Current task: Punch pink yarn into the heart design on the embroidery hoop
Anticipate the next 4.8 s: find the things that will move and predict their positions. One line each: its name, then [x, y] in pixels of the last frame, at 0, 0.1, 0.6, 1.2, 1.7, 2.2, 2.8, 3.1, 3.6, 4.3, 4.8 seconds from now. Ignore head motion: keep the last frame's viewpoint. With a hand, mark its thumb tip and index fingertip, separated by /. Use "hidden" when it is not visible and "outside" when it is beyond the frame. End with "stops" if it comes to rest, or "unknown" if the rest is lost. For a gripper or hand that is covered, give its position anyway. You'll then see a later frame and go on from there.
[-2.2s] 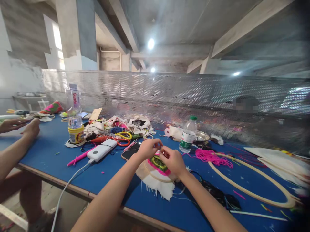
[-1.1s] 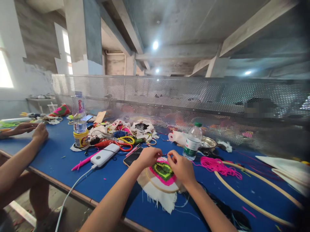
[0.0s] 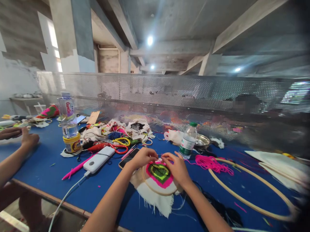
black yarn strand: [159, 165] hidden hidden hidden hidden hidden hidden [157, 156] [163, 144] [163, 140] [160, 141]
left hand: [157, 160]/[158, 160] [158, 158]/[158, 159] [155, 158]/[160, 158] [156, 158]/[159, 158] [156, 158]/[160, 158] [157, 158]/[159, 158] [159, 158]/[159, 158] [157, 153]/[156, 153] [165, 132]/[162, 132] [163, 120]/[166, 119] [157, 123]/[160, 123]

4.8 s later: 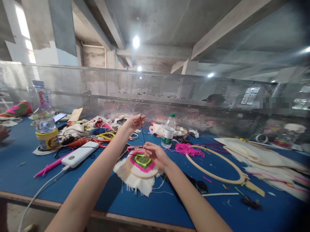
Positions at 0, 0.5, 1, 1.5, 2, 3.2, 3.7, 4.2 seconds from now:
light pink punch needle: [135, 148] [137, 149] [126, 131] [129, 132] [135, 145] hidden [114, 133] [112, 133]
black yarn strand: [142, 131] [144, 134] [146, 134] [147, 134] [148, 139] [159, 130] [140, 140] [130, 172]
thin wire threader: [143, 136] [145, 136] [147, 137] [147, 136] [149, 135] [155, 138] [141, 144] hidden
left hand: [140, 115]/[143, 116] [136, 149]/[134, 149] [130, 132]/[131, 135] [135, 132]/[133, 134] [135, 146]/[135, 147] [120, 145]/[115, 145] [114, 125]/[117, 130] [112, 127]/[115, 130]
right hand: [144, 146]/[147, 148] [146, 148]/[145, 148] [147, 147]/[147, 148] [146, 146]/[146, 147] [148, 145]/[148, 146] [154, 138]/[154, 139] [144, 153]/[145, 154] [141, 167]/[144, 169]

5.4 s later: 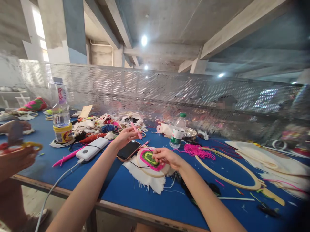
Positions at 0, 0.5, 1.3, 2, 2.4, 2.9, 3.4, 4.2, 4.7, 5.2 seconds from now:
light pink punch needle: [137, 131] [145, 137] [119, 127] [145, 146] [144, 137] [141, 135] [138, 133] [139, 136] [141, 134] [147, 143]
black yarn strand: [142, 166] [138, 163] [131, 140] [129, 159] [130, 157] [140, 154] [142, 157] [135, 163] stops
thin wire threader: [150, 150] hidden hidden [158, 142] [174, 139] [166, 142] [156, 145] [158, 144] [164, 135] [160, 139]
left hand: [138, 132]/[141, 127] [149, 144]/[149, 141] [126, 124]/[126, 129] [148, 146]/[147, 150] [144, 137]/[146, 142] unknown
right hand: [153, 157]/[156, 158] [150, 152]/[149, 153] [168, 155]/[168, 156] [161, 140]/[161, 141] [185, 133]/[186, 136] [147, 147]/[145, 152] [142, 172]/[146, 180] [166, 152]/[166, 154] [167, 140]/[166, 142] [166, 136]/[167, 137]

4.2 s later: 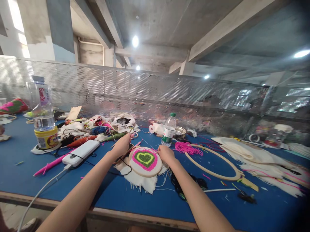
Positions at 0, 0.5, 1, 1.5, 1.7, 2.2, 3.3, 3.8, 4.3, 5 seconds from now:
light pink punch needle: [131, 137] [133, 135] [139, 143] [139, 143] [139, 144] [139, 144] [138, 144] [138, 144] [139, 145] [140, 147]
thin wire threader: [150, 144] [155, 135] [151, 139] [152, 140] [178, 114] [175, 115] [169, 119] [166, 123] [166, 120] [162, 133]
left hand: [130, 139]/[132, 140] [134, 136]/[134, 139] [142, 143]/[140, 148] [143, 144]/[137, 151] [143, 145]/[136, 151] [143, 145]/[136, 154] [144, 146]/[138, 155] [143, 147]/[137, 156] [142, 149]/[143, 151] [141, 149]/[148, 145]
right hand: [157, 152]/[158, 153] [158, 139]/[157, 142] [156, 136]/[158, 137] [155, 138]/[155, 138] [153, 139]/[153, 139] [152, 141]/[152, 141] [151, 143]/[149, 142] [150, 144]/[147, 144] [149, 145]/[148, 146] [148, 145]/[146, 150]

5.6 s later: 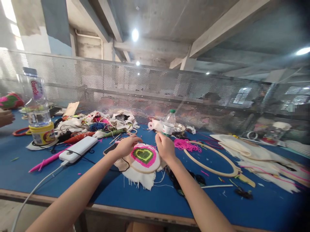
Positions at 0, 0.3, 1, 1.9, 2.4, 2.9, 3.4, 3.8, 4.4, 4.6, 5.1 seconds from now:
thin wire threader: [173, 116] [157, 146] hidden hidden hidden hidden hidden hidden hidden hidden [153, 144]
left hand: [136, 143]/[143, 143] [138, 139]/[142, 139] [143, 142]/[145, 138] [144, 146]/[145, 141] [144, 143]/[146, 138] [142, 142]/[144, 138] [141, 144]/[147, 142] [140, 144]/[145, 141] [138, 145]/[144, 143] [139, 145]/[144, 143] [138, 141]/[143, 141]
right hand: [157, 136]/[155, 141] [163, 144]/[163, 150] [144, 142]/[142, 138] [144, 141]/[145, 143] [145, 140]/[147, 143] [143, 141]/[143, 139] [144, 141]/[144, 141] [144, 141]/[143, 140] [143, 142]/[142, 142] [143, 143]/[143, 143] [155, 145]/[156, 145]

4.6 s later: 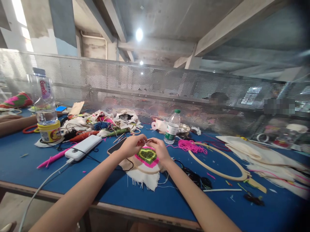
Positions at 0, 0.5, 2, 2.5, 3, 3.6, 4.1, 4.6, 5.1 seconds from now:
light pink punch needle: [143, 143] [140, 139] [140, 147] [140, 145] [140, 142] [140, 140] [149, 143] [152, 144] [152, 144]
thin wire threader: hidden [156, 144] [157, 136] [157, 130] [163, 133] [171, 122] [159, 130] stops
left hand: [142, 145]/[147, 143] [142, 141]/[146, 140] [143, 147]/[145, 149] [143, 144]/[146, 145] [143, 141]/[147, 139] [143, 140]/[145, 140] [146, 143]/[146, 144] stops
right hand: [147, 143]/[146, 143] [159, 145]/[159, 145] [165, 142]/[164, 143] [166, 137]/[160, 134] [165, 136]/[164, 134] [160, 134]/[161, 135] [157, 134]/[159, 135] stops

